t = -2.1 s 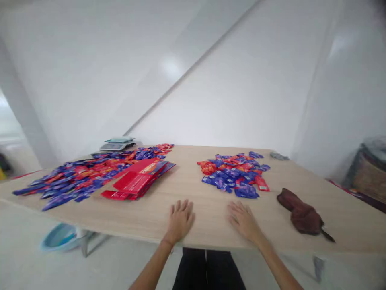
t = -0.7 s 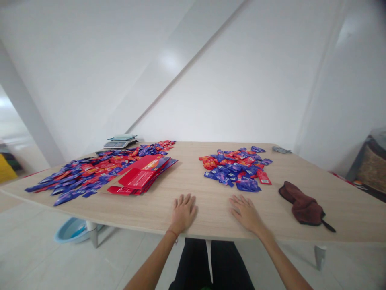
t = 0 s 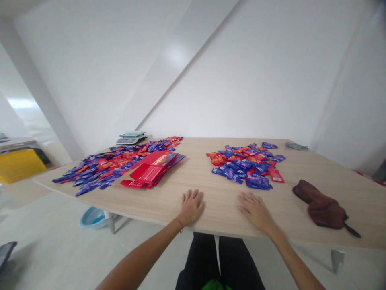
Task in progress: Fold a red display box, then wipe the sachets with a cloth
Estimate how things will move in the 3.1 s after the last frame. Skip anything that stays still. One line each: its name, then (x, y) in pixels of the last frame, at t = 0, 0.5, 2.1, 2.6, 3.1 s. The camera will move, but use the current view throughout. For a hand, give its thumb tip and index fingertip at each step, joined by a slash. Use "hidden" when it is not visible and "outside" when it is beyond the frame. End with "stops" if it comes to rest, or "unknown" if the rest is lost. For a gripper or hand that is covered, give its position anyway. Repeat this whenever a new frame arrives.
red cardboard display box: (152, 165) (151, 166) (214, 187) (218, 187) (220, 196)
left hand: (202, 202)/(202, 194) (156, 180)/(155, 171) (181, 176)/(182, 176) (178, 171)/(184, 174) (183, 173)/(190, 178)
right hand: (240, 208)/(239, 198) (239, 208)/(239, 198) (244, 186)/(240, 182) (258, 175)/(247, 174) (251, 184)/(244, 182)

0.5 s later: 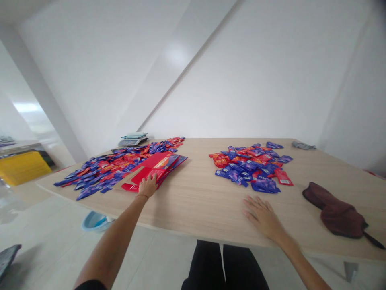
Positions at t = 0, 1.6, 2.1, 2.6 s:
red cardboard display box: (153, 168) (220, 192) (224, 193) (226, 202)
left hand: (158, 183)/(156, 174) (183, 179)/(184, 180) (180, 174)/(187, 177) (186, 177)/(193, 182)
right hand: (246, 213)/(244, 202) (251, 191)/(246, 186) (266, 178)/(254, 177) (258, 189)/(251, 185)

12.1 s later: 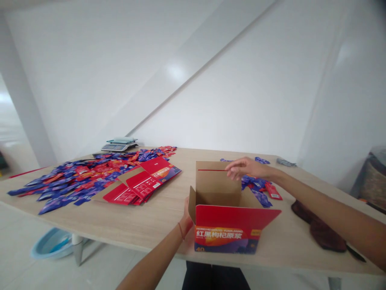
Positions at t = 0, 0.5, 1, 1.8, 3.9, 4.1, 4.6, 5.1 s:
red cardboard display box: (224, 219) (206, 202) (196, 193) (191, 171) (185, 153) stops
red cardboard display box: (151, 176) (151, 176) (151, 176) (151, 176) (154, 176) (152, 178) (156, 170) (191, 166)
right hand: (233, 173)/(228, 172) (239, 227)/(229, 194) (207, 206)/(209, 193) (201, 182)/(205, 175) (170, 201)/(168, 187) (167, 205)/(164, 188) (173, 183)/(166, 179) (216, 168)/(212, 166)

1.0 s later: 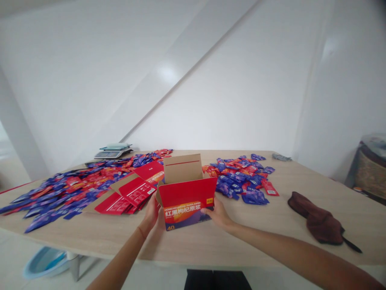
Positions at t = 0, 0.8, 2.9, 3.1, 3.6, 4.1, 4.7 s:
red cardboard display box: (188, 199) (185, 175) (179, 156) stops
red cardboard display box: (142, 183) (142, 183) (146, 184) (144, 186) (147, 177) (182, 171) (200, 196)
right hand: (202, 210)/(205, 196) (197, 184)/(200, 177) (166, 207)/(164, 193) (163, 212)/(159, 194) (167, 188)/(160, 185) (209, 169)/(206, 168) (234, 187)/(227, 184)

